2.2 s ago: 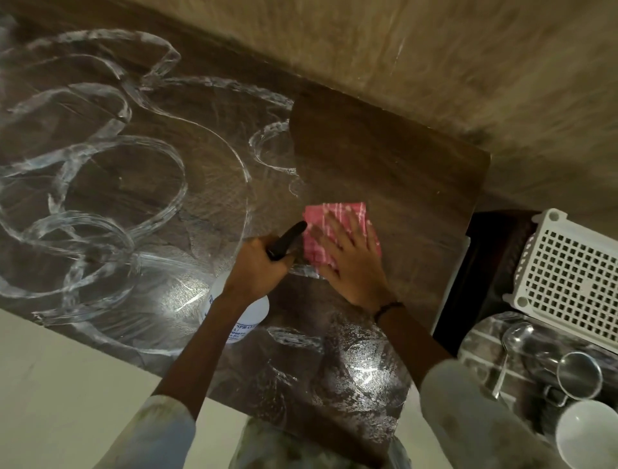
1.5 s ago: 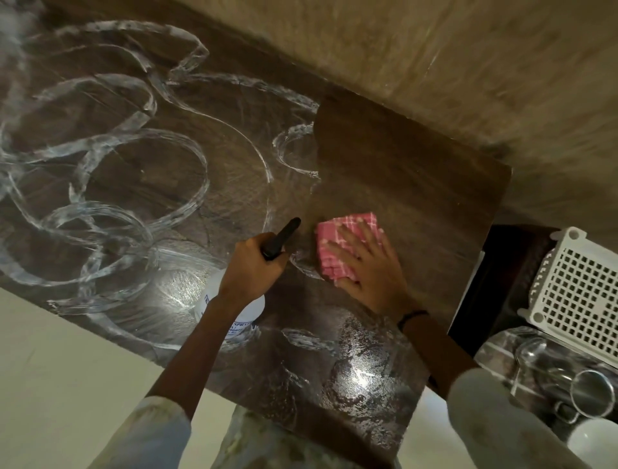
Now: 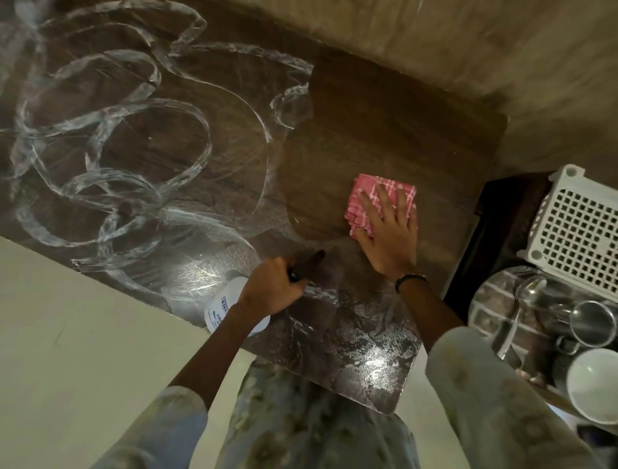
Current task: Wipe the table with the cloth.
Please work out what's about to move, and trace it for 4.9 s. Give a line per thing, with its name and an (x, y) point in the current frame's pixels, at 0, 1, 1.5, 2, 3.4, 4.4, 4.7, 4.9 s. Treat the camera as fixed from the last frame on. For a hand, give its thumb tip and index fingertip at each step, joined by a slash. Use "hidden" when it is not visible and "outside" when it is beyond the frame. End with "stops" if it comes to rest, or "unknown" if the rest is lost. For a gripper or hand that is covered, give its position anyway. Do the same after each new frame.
pink checked cloth: (380, 206) (338, 265) (305, 248) (292, 240) (318, 326) (301, 318) (262, 296) (217, 302)
white spray bottle with black nozzle: (247, 300) (230, 327) (216, 345) (199, 368) (151, 383) (132, 404) (127, 388) (118, 385)
left hand: (305, 279)/(299, 276) (277, 285)/(275, 288) (260, 301)/(259, 305) (253, 332)/(248, 337) (204, 344)/(197, 354) (186, 360)/(173, 373) (172, 344)/(163, 357) (163, 331)/(150, 348)
right hand: (355, 224)/(364, 192) (323, 296)/(319, 259) (284, 276)/(279, 243) (267, 261)/(268, 228) (297, 350)/(305, 315) (277, 342)/(287, 304) (237, 321)/(241, 284) (195, 333)/(195, 302)

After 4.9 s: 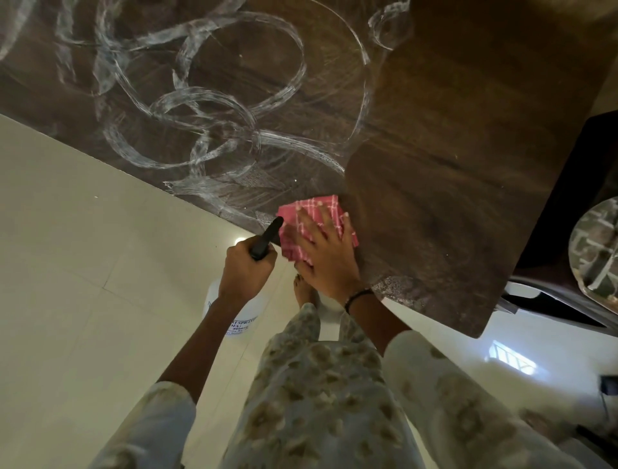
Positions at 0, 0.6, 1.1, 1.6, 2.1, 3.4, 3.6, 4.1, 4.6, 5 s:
pink checked cloth: (315, 227) (284, 209) (280, 197) (355, 206) (359, 204) (295, 136) (331, 147) (356, 133) (377, 41) (363, 83)
white spray bottle with black nozzle: (238, 293) (215, 279) (202, 270) (235, 246) (270, 225) (245, 153) (259, 138) (291, 117) (276, 104) (267, 86)
left hand: (271, 248)/(268, 260) (251, 236)/(244, 245) (237, 226)/(230, 234) (283, 208)/(278, 214) (316, 191)/(312, 197) (284, 119)/(283, 121) (314, 117)/(298, 121) (346, 89)/(341, 94) (317, 72)/(312, 80) (309, 54)/(305, 59)
right hand: (296, 255)/(291, 227) (267, 242)/(262, 216) (264, 225)/(258, 201) (334, 231)/(337, 197) (341, 233)/(340, 195) (272, 170)/(271, 150) (316, 181)/(315, 151) (333, 162)/(339, 129) (348, 62)/(360, 29) (343, 110)/(346, 82)

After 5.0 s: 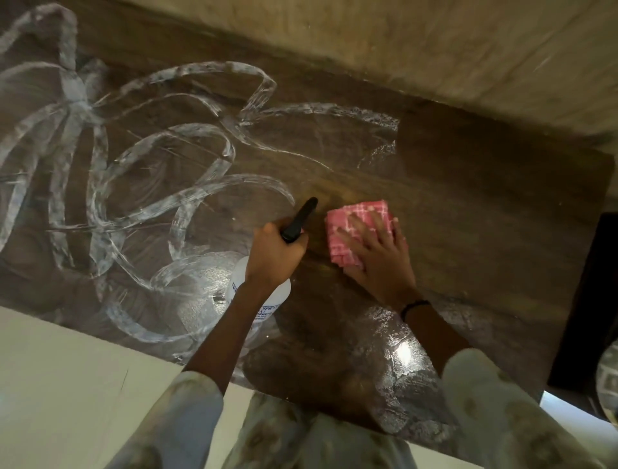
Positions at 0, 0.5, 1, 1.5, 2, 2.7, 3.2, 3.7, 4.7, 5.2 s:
pink checked cloth: (359, 231) (337, 224) (404, 194) (398, 114) (400, 128) (358, 138) (329, 93) (311, 114) (257, 96) (327, 135)
white spray bottle with black nozzle: (266, 278) (277, 255) (313, 220) (290, 211) (254, 209) (227, 190) (203, 184) (183, 198) (181, 203) (188, 260)
left hand: (303, 233)/(300, 240) (318, 219)/(315, 224) (366, 175)/(362, 180) (329, 169)/(327, 176) (293, 167)/(288, 175) (269, 148)/(267, 150) (243, 139)/(242, 148) (224, 146)/(219, 162) (211, 153)/(207, 164) (240, 221)/(239, 223)
right hand: (343, 262)/(342, 229) (327, 261)/(321, 229) (378, 218)/(389, 180) (368, 137)/(381, 99) (374, 153)/(385, 118) (335, 168)/(341, 129) (303, 115)/(310, 75) (300, 149)/(295, 112) (236, 121)/(233, 87) (305, 165)/(307, 125)

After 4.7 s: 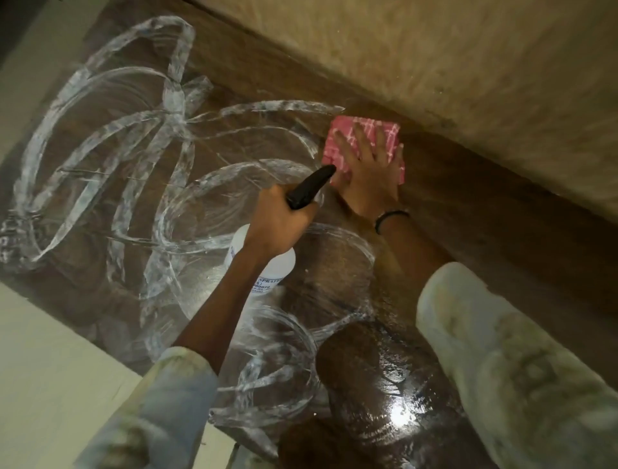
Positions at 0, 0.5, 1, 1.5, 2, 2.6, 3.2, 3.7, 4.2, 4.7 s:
pink checked cloth: (363, 148) (432, 206) (426, 220) (372, 267) (317, 253) (305, 225) (383, 303) (333, 282) (329, 297) (301, 307)
white spray bottle with black nozzle: (267, 250) (262, 319) (254, 338) (251, 361) (232, 362) (197, 374) (205, 402) (185, 404) (161, 403) (150, 406)
left hand: (313, 204)/(303, 213) (325, 284)/(327, 288) (309, 296)/(311, 294) (300, 305)/(297, 320) (281, 309)/(278, 318) (255, 325)/(251, 333) (272, 371)/(269, 367) (237, 356)/(236, 364) (220, 357)/(217, 363) (207, 361)/(204, 368)
right hand: (334, 168)/(339, 134) (398, 230)/(410, 190) (392, 237)/(404, 197) (361, 307)/(350, 265) (303, 290)/(292, 255) (279, 254)/(280, 217) (356, 327)/(365, 284) (303, 306)/(311, 265) (301, 321)/(309, 278) (283, 341)/(283, 297)

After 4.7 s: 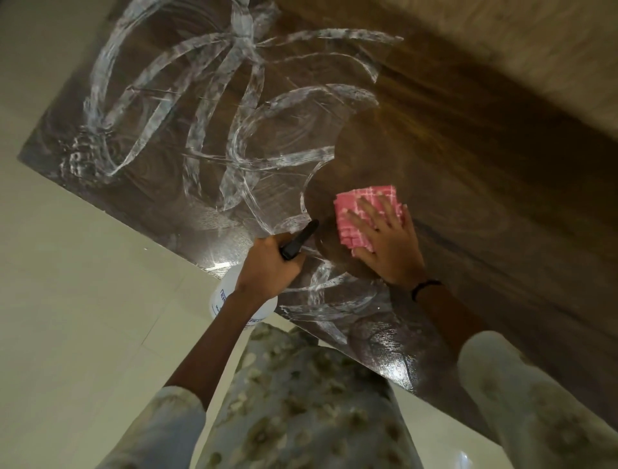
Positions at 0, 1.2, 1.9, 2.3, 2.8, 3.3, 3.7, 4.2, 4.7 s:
pink checked cloth: (368, 217) (396, 294) (342, 326) (317, 277) (336, 289) (272, 268) (294, 240) (276, 251) (229, 261)
white spray bottle with black nozzle: (251, 288) (252, 369) (234, 374) (215, 370) (187, 365) (168, 343) (149, 327) (135, 313) (128, 304)
left hand: (298, 253)/(295, 259) (308, 340)/(309, 328) (279, 329)/(275, 341) (260, 329)/(255, 331) (240, 322)/(226, 338) (212, 298)/(209, 301) (196, 281)/(195, 287) (182, 269)/(183, 271) (182, 263)/(182, 261)
right hand: (351, 246)/(350, 210) (372, 318)/(379, 282) (328, 360)/(322, 324) (291, 304)/(293, 271) (316, 315)/(320, 279) (251, 295)/(250, 264) (273, 266)/(275, 228) (257, 275)/(259, 242) (213, 291)/(206, 263)

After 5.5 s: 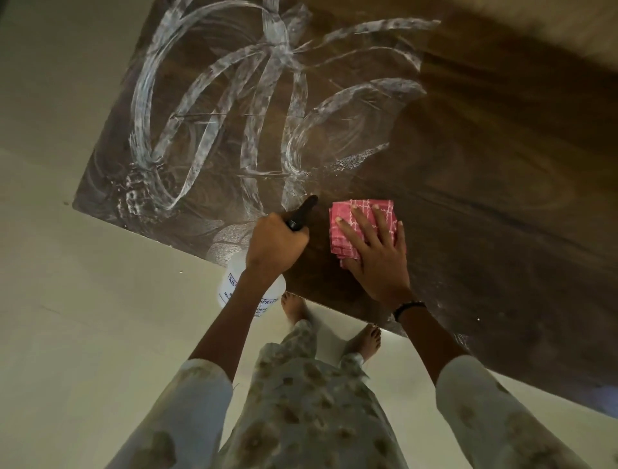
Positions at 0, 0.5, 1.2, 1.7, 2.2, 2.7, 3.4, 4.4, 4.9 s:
pink checked cloth: (363, 229) (306, 193) (313, 183) (396, 171) (406, 105) (395, 131) (417, 118) (420, 7) (427, 12)
white spray bottle with black nozzle: (259, 275) (233, 258) (238, 235) (296, 198) (291, 184) (291, 160) (307, 136) (317, 83) (287, 78)
left hand: (304, 224)/(300, 226) (282, 215)/(279, 218) (290, 189)/(281, 200) (349, 162)/(335, 167) (336, 148)/(329, 153) (332, 124)/(333, 128) (353, 98)/(341, 112) (363, 57)/(364, 51) (329, 46)/(328, 50)
right hand: (344, 254)/(344, 219) (285, 224)/(286, 201) (297, 213)/(293, 191) (372, 197)/(378, 159) (376, 131)/(387, 91) (377, 161)/(374, 126) (399, 147)/(398, 112) (392, 29)/outside (402, 33)/(408, 2)

